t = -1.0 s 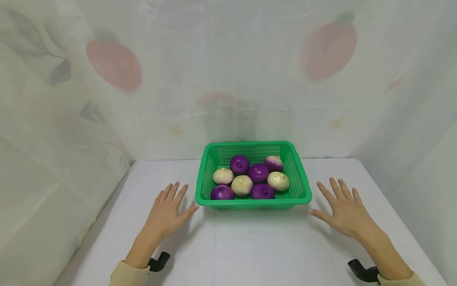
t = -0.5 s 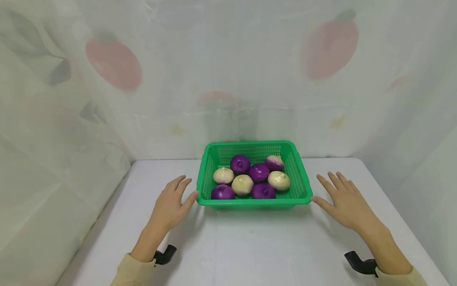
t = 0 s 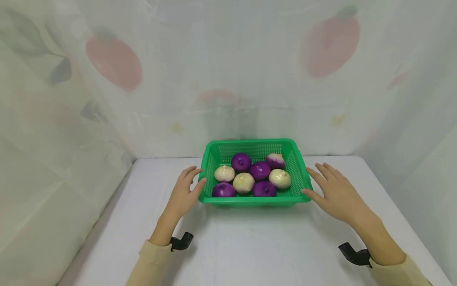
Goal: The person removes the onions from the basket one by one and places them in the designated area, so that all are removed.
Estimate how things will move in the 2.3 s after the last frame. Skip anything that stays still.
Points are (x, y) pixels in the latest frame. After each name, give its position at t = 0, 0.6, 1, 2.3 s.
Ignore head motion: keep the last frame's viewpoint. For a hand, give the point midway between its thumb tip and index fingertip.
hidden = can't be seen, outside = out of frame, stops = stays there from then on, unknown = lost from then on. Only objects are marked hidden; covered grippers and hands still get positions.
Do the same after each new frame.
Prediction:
right hand: (302, 181) (289, 174) (281, 168) (265, 165)

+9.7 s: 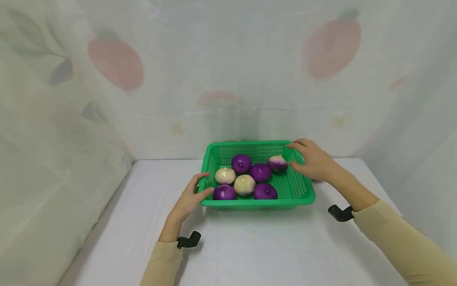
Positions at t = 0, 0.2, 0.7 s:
right hand: (285, 156) (279, 158) (267, 168)

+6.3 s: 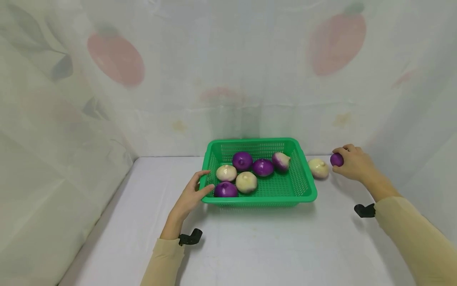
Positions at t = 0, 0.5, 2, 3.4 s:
purple onion: (338, 160) (335, 166) (342, 170) (342, 170)
right hand: (331, 160) (329, 166) (312, 148) (273, 154)

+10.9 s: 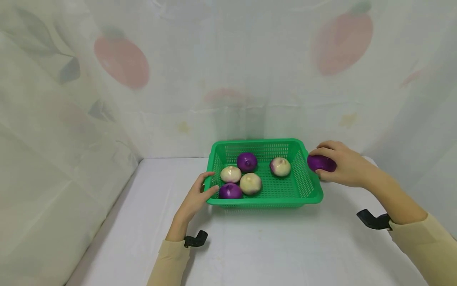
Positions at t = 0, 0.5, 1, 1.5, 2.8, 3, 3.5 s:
purple onion: (321, 163) (332, 172) (331, 180) (330, 186) stops
right hand: (312, 165) (324, 173) (323, 180) (320, 185) (321, 164) (317, 158) (297, 155)

